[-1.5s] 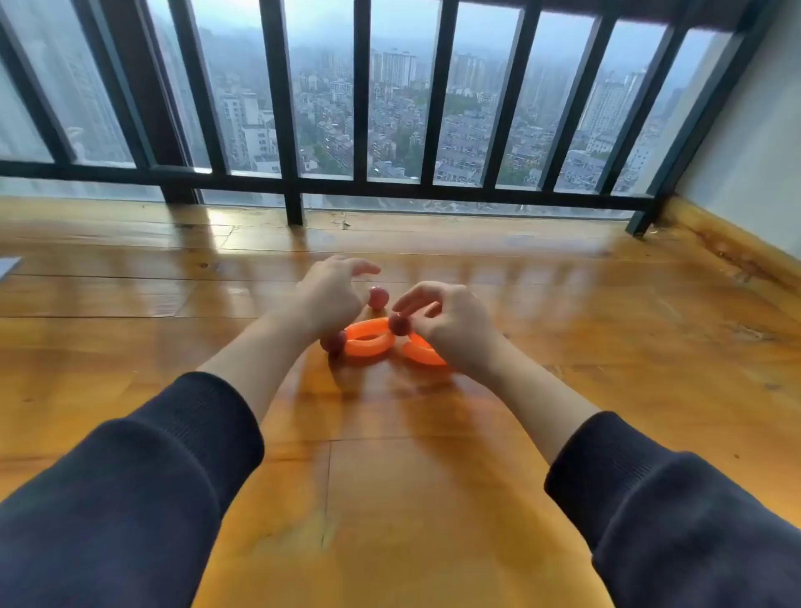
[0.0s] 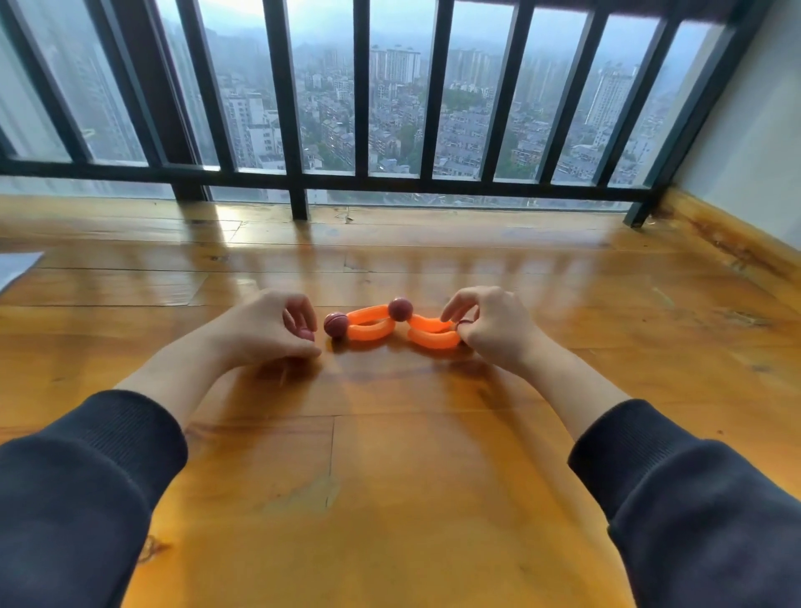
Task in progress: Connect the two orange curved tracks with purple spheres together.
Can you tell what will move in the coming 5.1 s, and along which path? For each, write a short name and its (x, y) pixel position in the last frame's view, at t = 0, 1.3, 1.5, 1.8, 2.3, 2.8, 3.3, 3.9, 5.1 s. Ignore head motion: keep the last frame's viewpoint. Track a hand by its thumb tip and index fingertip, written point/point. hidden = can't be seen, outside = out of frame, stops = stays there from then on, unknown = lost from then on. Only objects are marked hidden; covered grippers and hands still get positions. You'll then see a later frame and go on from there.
purple sphere: (304, 335) (392, 342) (389, 343) (383, 344) (388, 336) (386, 328) hidden hidden (391, 339)
orange curved track: (434, 340) (414, 350) (413, 356) (411, 366) (399, 369) (399, 369) (403, 344) (409, 348) (418, 341)
left hand: (319, 352)/(314, 333) (423, 357)/(420, 337) (423, 362)/(424, 345) (409, 362)/(422, 352) (415, 356)/(420, 351) (405, 350)/(406, 327) (419, 368)/(382, 355) (390, 336)/(394, 342) (403, 348)/(394, 327)
right hand: (465, 326)/(442, 323) (443, 346)/(439, 335) (436, 345)/(436, 327) (439, 347)/(438, 323) (428, 340)/(416, 329) (438, 343)/(411, 324) (410, 345)/(397, 326) (412, 341)/(405, 335) (415, 337)/(417, 328)

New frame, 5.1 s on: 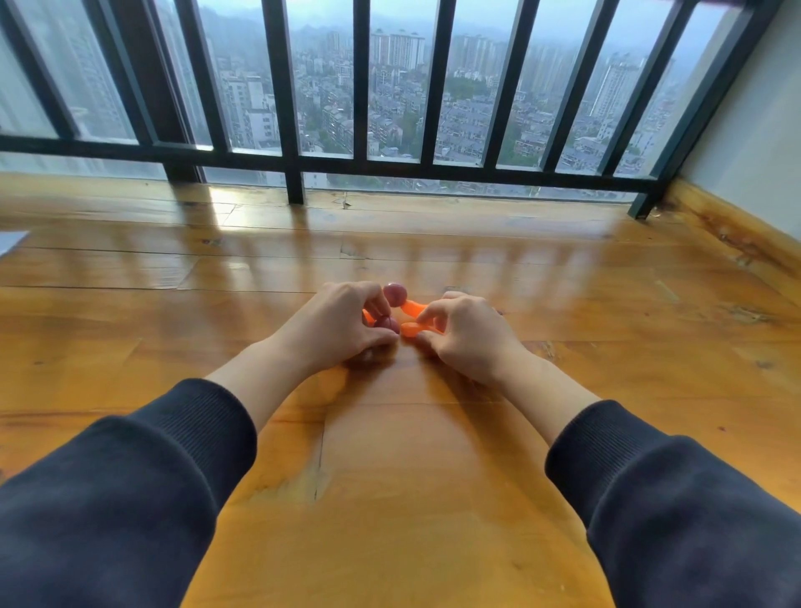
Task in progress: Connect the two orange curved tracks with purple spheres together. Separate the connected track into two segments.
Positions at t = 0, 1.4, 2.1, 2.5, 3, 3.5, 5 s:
purple sphere: (387, 327) hidden (358, 359) (356, 360) (356, 359) (348, 356) (348, 356)
purple sphere: hidden (443, 331) (433, 334) (428, 330) (420, 331) stops
orange curved track: (416, 308) (416, 308) (416, 308) (416, 308) (416, 308) (416, 308) (432, 318)
orange curved track: (414, 330) (393, 336) (397, 337) (393, 331) (392, 329) (384, 333) (384, 333)
left hand: (399, 337)/(390, 316) (399, 334)/(379, 316) (403, 335)/(388, 323) (409, 331)/(392, 319) (401, 328)/(389, 320) (386, 293)/(385, 292) (395, 299)/(378, 277)
right hand: (411, 326)/(414, 317) (446, 349)/(409, 320) (418, 350)/(418, 327) (420, 340)/(418, 324) (409, 341)/(416, 321) (445, 298)/(433, 292) (423, 318)/(424, 309)

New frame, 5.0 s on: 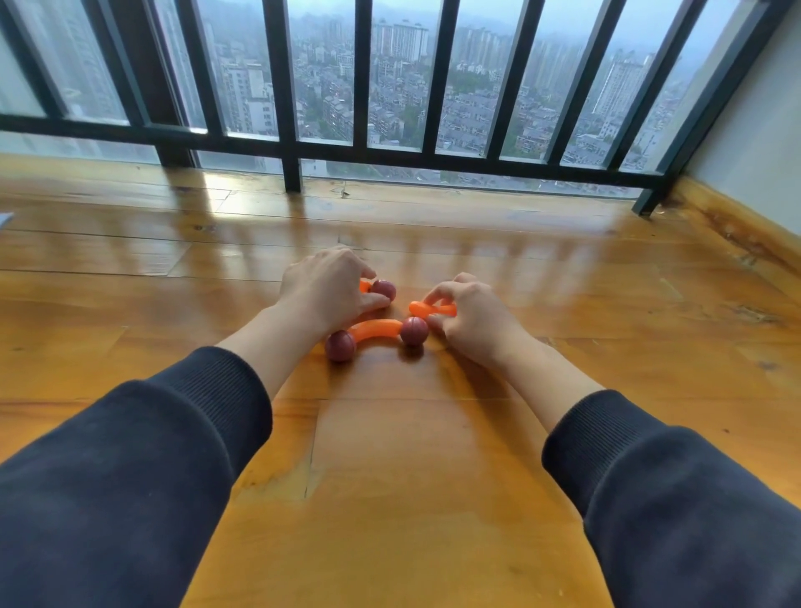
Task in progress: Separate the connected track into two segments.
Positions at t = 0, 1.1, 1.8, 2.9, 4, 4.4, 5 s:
purple sphere: (340, 346) (340, 346) (338, 352) (334, 343) (381, 314) (383, 312) (370, 316)
purple sphere: hidden (310, 287) (310, 287) hidden (293, 265) stops
purple sphere: (383, 291) hidden hidden (382, 292) (367, 291) (363, 292) (362, 282)
purple sphere: (413, 331) (412, 326) (403, 319) (403, 320) (449, 308) (449, 308) (434, 303)
orange curved track: (364, 285) hidden hidden (363, 282) (326, 266) (313, 261) (344, 273)
orange curved track: (432, 310) (453, 308) (444, 322) (433, 323) (469, 313) (471, 317) (460, 312)
orange curved track: (376, 328) (376, 328) hidden (368, 321) (415, 303) (415, 303) (400, 301)
left hand: (393, 291)/(376, 268) (419, 340)/(435, 311) (405, 327)/(421, 307) (384, 285)/(396, 282) (373, 286)/(371, 281) (370, 284)/(362, 280) (369, 289)/(372, 270)
right hand: (422, 311)/(423, 302) (457, 294)/(446, 292) (431, 327)/(431, 316) (422, 331)/(417, 317) (469, 325)/(460, 304) (473, 315)/(457, 305) (450, 313)/(448, 303)

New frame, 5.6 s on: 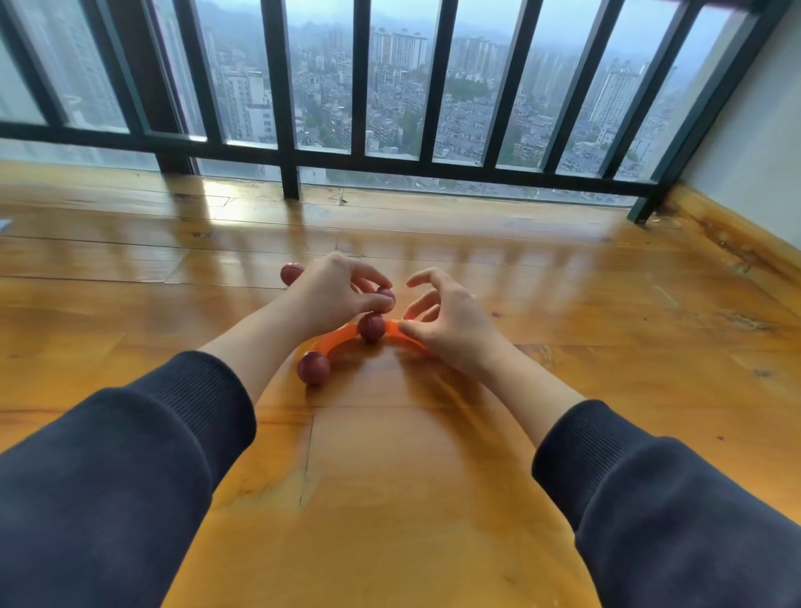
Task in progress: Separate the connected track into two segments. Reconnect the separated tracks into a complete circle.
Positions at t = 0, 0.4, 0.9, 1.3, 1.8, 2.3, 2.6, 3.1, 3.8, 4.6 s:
purple sphere: (313, 367) (313, 367) (312, 369) (311, 371) (332, 384) (333, 397) (334, 398) (339, 357) (352, 342) (392, 295)
purple sphere: (383, 298) (412, 298) (431, 303) (431, 310) (420, 318) (408, 316) (408, 318) hidden hidden (432, 374)
purple sphere: (372, 327) (372, 327) hidden hidden hidden (343, 336) (339, 330) (385, 315) (405, 313) hidden
orange curved track: (325, 276) (315, 274) (315, 274) hidden hidden hidden (342, 289) (325, 276) (328, 287) (335, 291)
orange curved track: hidden (303, 285) (303, 285) hidden hidden hidden (333, 298) (321, 290) (315, 295) (325, 314)
orange curved track: (405, 333) (405, 333) (405, 328) (387, 316) (386, 313) (380, 318) (370, 318) (413, 315) (433, 338) (456, 366)
orange curved track: (337, 337) (337, 337) (322, 350) (313, 349) (321, 354) (317, 363) (316, 363) (352, 326) (372, 318) (416, 300)
left hand: (392, 303)/(391, 288) (408, 288)/(401, 286) (402, 333)/(396, 317) (390, 318)/(375, 307) (381, 312)/(375, 307) (376, 319)/(363, 317) (346, 269)/(345, 283) (308, 248)/(318, 252) (331, 311)/(323, 292) (343, 333)/(336, 308)
right hand: (399, 324)/(405, 285) (397, 311)/(405, 288) (424, 312)/(418, 290) (420, 319)/(419, 297) (406, 328)/(409, 301) (395, 329)/(397, 304) (386, 328)/(377, 297) (427, 323)/(415, 302) (401, 319)/(389, 306) (427, 319)/(418, 296)

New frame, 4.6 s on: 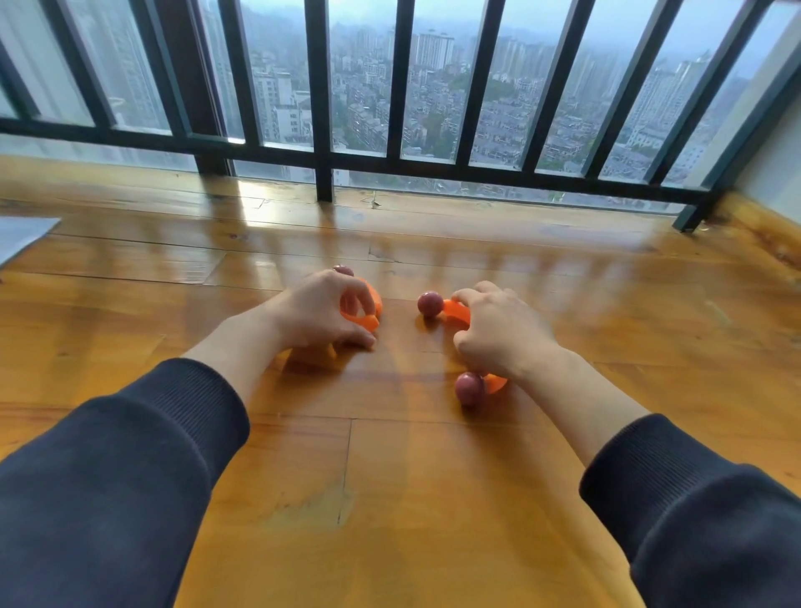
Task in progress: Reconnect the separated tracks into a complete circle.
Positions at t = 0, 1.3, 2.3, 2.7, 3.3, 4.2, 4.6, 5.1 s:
purple sphere: (431, 305) (437, 320) (439, 326) (449, 328) (465, 323) stops
purple sphere: (343, 272) hidden (340, 273) (340, 273) (340, 273) hidden hidden (369, 300)
purple sphere: (469, 387) (441, 417) (438, 426) (440, 430) (430, 420) stops
purple sphere: hidden (488, 366) (490, 376) (498, 384) (501, 389) stops
orange curved track: (372, 298) hidden hidden hidden (363, 288) (376, 286) (383, 286) (400, 304)
orange curved track: (363, 322) (376, 328) (411, 321) (416, 327) (429, 322) stops
orange curved track: (496, 381) (483, 408) (482, 418) (486, 425) (478, 427) stops
orange curved track: (456, 311) (460, 325) (463, 333) hidden hidden hidden hidden hidden
left hand: (379, 342)/(372, 316) (396, 306)/(391, 301) (423, 325)/(419, 312) (420, 320)/(421, 307) (338, 273)/(352, 248) (362, 286)/(360, 289) (367, 283)/(363, 287) (380, 308)/(376, 293)
right hand: (466, 330)/(455, 305) (449, 331)/(455, 319) (442, 343)/(438, 315) (428, 332)/(429, 317) (450, 331)/(445, 313) (449, 329)/(445, 311) (443, 329)/(441, 311) (450, 332)/(445, 318)

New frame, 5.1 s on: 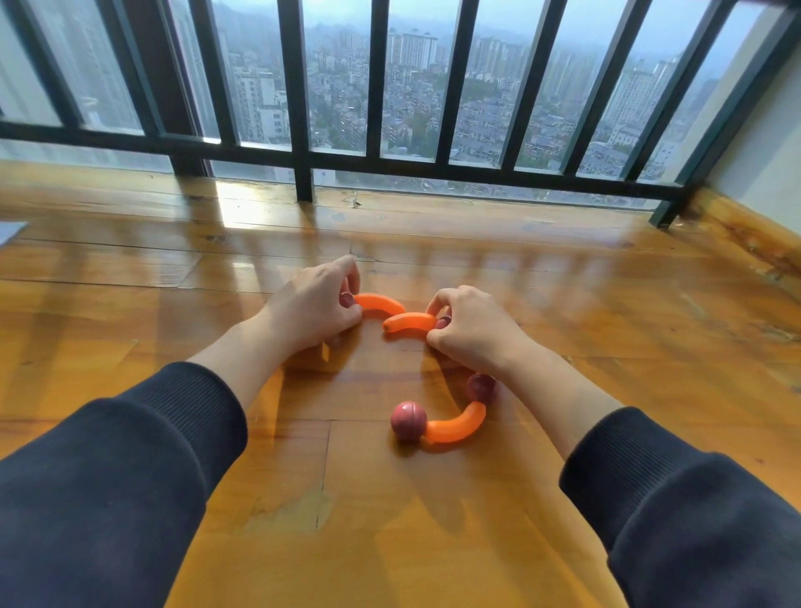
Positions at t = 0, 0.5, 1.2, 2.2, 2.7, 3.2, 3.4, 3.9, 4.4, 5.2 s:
purple sphere: (443, 322) (442, 322) hidden hidden (454, 359) (456, 359) (460, 360) (466, 364) (472, 368) (474, 375)
purple sphere: (347, 300) (342, 295) (364, 309) (394, 314) (400, 317) (404, 317) (409, 316) (416, 314) (419, 318) (421, 322)
purple sphere: (408, 420) (409, 421) (406, 419) (378, 419) (372, 423) (372, 418) (370, 412) (370, 405) (367, 408) (364, 414)
purple sphere: (482, 389) (481, 387) (486, 397) (469, 419) (466, 425) (464, 422) (462, 423) (460, 421) (458, 429) (455, 437)
orange curved track: (379, 303) (362, 284) (362, 275) (365, 273) (365, 273) (365, 273) (363, 281) (360, 303) (376, 314) (390, 315)
orange curved track: (409, 322) (407, 322) (418, 324) (429, 321) (427, 322) (430, 320) (436, 319) stops
orange curved track: (458, 427) (458, 428) (455, 433) (424, 444) (419, 450) (419, 445) (415, 443) (413, 438) (410, 444) (405, 451)
orange curved track: hidden hidden hidden (485, 390) (483, 393) (485, 392) (484, 394) (486, 393) (487, 400) (485, 409)
left hand: (360, 308)/(356, 293) (358, 299)/(356, 301) (373, 324)/(388, 297) (402, 325)/(404, 305) (409, 330)/(406, 307) (362, 287)/(372, 260) (369, 289)/(372, 280) (367, 307)/(370, 286) (388, 319)/(383, 305) (401, 321)/(399, 307)
right hand: (430, 330)/(426, 316) (430, 330)/(426, 314) (423, 324)/(429, 311) (429, 324)/(432, 313) (423, 323)/(427, 313) (434, 324)/(432, 311) (441, 326)/(432, 310) (436, 326)/(430, 297) (435, 325)/(434, 310) (422, 339)/(408, 296)

